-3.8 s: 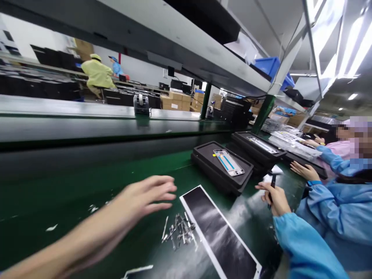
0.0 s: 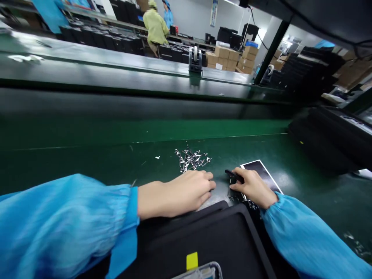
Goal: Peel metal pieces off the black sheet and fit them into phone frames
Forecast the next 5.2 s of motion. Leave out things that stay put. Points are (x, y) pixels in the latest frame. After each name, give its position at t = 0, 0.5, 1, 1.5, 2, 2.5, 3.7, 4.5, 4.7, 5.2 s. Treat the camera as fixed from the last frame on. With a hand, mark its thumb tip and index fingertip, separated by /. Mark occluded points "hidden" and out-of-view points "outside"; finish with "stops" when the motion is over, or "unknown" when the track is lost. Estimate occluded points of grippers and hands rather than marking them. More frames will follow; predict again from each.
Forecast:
black tweezers: (234, 176) (228, 176) (247, 170) (268, 179) (270, 180) (273, 183) (270, 213) (279, 196) (284, 186) (284, 182)
small thin metal piece: hidden hidden hidden (245, 179) (250, 187) (253, 187) (259, 182) (256, 178) stops
right hand: (227, 182)/(231, 181) (224, 183)/(226, 180) (234, 174)/(239, 180) (255, 183)/(255, 188) (255, 188)/(253, 193) (256, 189)/(255, 194) (269, 192)/(269, 212) (260, 184)/(255, 193) (260, 179)/(258, 194) (262, 180)/(256, 189)

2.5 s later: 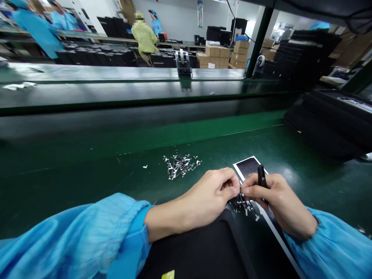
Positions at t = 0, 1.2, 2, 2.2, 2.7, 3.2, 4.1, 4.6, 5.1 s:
black tweezers: (262, 181) (257, 217) (265, 197) (271, 184) (271, 179) (256, 182) hidden hidden outside
small thin metal piece: (240, 188) (245, 183) (241, 178) (242, 182) (242, 181) (228, 178) hidden outside outside
left hand: (236, 190)/(236, 196) (245, 187)/(250, 203) (237, 181)/(239, 195) (240, 183)/(239, 195) (237, 179)/(238, 193) (224, 180)/(224, 192) unknown
right hand: (244, 190)/(244, 196) (255, 193)/(255, 216) (245, 185)/(240, 195) (243, 180)/(245, 195) (247, 180)/(245, 190) (251, 188)/(258, 195) unknown

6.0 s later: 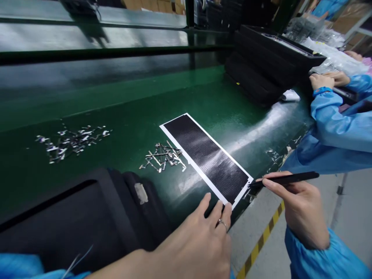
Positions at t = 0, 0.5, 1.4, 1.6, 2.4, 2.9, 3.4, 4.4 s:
black tweezers: (285, 180) (286, 174) (307, 182) (327, 203) (302, 195) (299, 193) (307, 197) hidden
tiny black adhesive strip: hidden hidden (254, 195) (249, 203) (233, 206) (232, 204) (234, 204) hidden
left hand: (229, 248)/(223, 235) (225, 257)/(230, 244) (228, 228)/(229, 231) (228, 207)/(229, 221) (225, 213)/(236, 213) (225, 211)/(235, 210) (235, 203)/(235, 212) unknown
right hand: (265, 181)/(266, 179) (266, 174)/(267, 175) (287, 180)/(283, 178) (291, 199)/(292, 193) (267, 192)/(263, 191) (266, 197)/(262, 195) (266, 198)/(261, 193) unknown

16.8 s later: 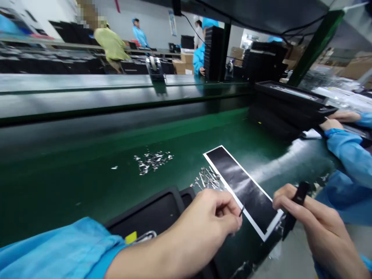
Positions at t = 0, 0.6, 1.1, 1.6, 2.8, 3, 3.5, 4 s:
black tweezers: (295, 208) (307, 222) (303, 222) (316, 219) (304, 211) stops
small thin metal piece: (241, 211) hidden hidden hidden (257, 227) (258, 227) (257, 228) (255, 220)
tiny black adhesive strip: hidden hidden hidden (279, 227) (261, 223) stops
left hand: (237, 224)/(235, 235) (263, 260)/(260, 253) (264, 265)/(260, 257) (259, 250)/(259, 259) (257, 235)/(264, 231) (259, 236)/(264, 231) (257, 236)/(264, 230) (265, 227)/(262, 227)
right hand: (279, 198)/(275, 210) (285, 222)/(283, 222) (281, 222)/(281, 224) (299, 217)/(296, 218) (287, 212)/(284, 211) stops

